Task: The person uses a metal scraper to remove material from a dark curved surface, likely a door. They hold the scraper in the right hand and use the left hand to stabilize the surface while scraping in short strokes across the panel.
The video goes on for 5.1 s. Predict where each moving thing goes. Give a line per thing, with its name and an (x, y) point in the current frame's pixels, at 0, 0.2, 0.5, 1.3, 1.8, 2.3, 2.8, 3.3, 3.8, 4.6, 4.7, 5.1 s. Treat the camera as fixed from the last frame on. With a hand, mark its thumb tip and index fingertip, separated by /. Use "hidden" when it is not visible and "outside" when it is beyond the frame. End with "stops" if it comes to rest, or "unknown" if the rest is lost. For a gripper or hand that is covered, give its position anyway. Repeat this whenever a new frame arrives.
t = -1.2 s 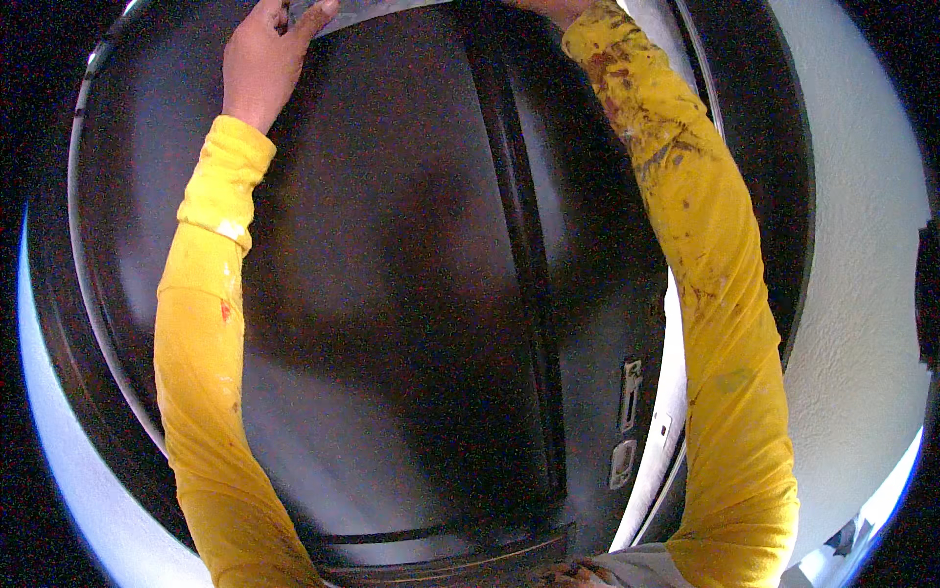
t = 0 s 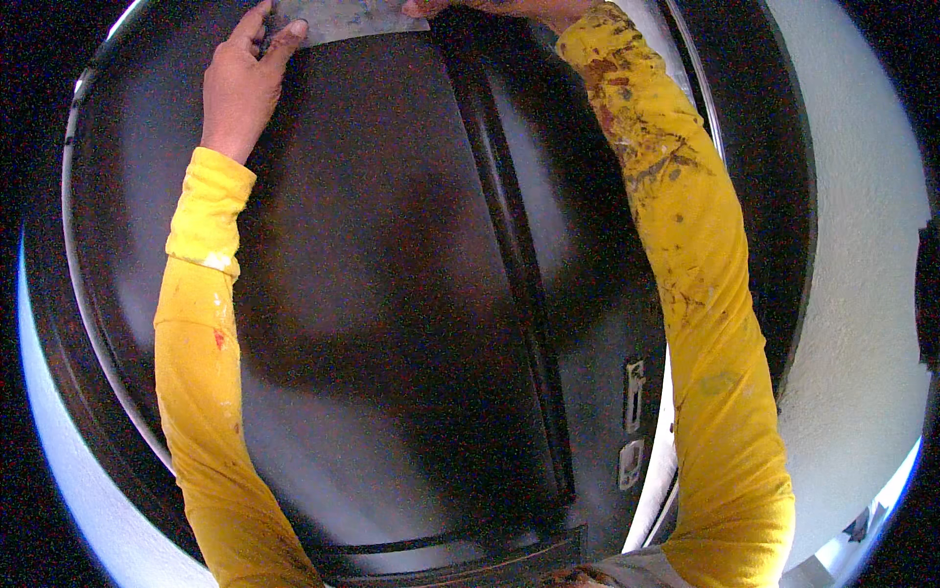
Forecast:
flat metal scraper: (352, 16) (353, 10) (337, 6) (347, 8) (346, 17) (343, 39) (347, 33) (338, 28) (332, 28) outside outside outside
left hand: (299, 25)/(272, 2) (299, 22)/outside (289, 19)/outside (300, 21)/outside (299, 32)/(271, 8) (304, 49)/(277, 27) (301, 39)/(281, 16) (295, 31)/(274, 9) (286, 28)/(273, 4) outside outside outside
right hand: (408, 2)/outside (404, 3)/outside outside (408, 2)/outside (394, 8)/(408, 1) (392, 41)/(408, 28) (392, 32)/(403, 23) (384, 21)/(398, 12) (375, 22)/(391, 13) outside outside outside

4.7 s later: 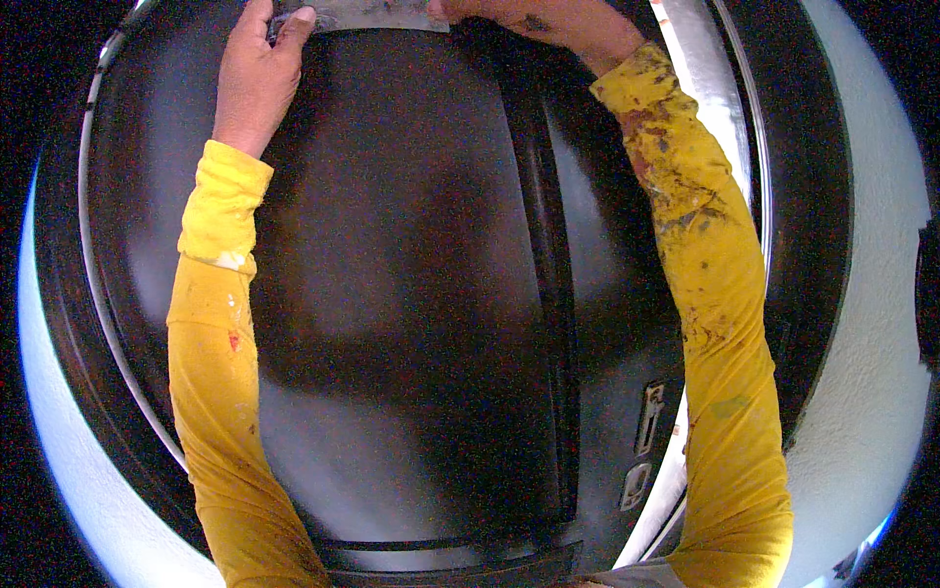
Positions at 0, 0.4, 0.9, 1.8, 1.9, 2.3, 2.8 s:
flat metal scraper: (369, 13) (341, 27) (328, 28) (363, 16) (400, 14) outside (838, 45)
left hand: (305, 11)/outside (279, 26)/outside (267, 26)/outside (293, 21)/outside (317, 14)/outside outside unknown
right hand: (431, 12)/(452, 2) (408, 18)/(438, 7) (393, 20)/(425, 5) (444, 9)/(467, 0) (481, 7)/outside (697, 23)/(708, 20) unknown

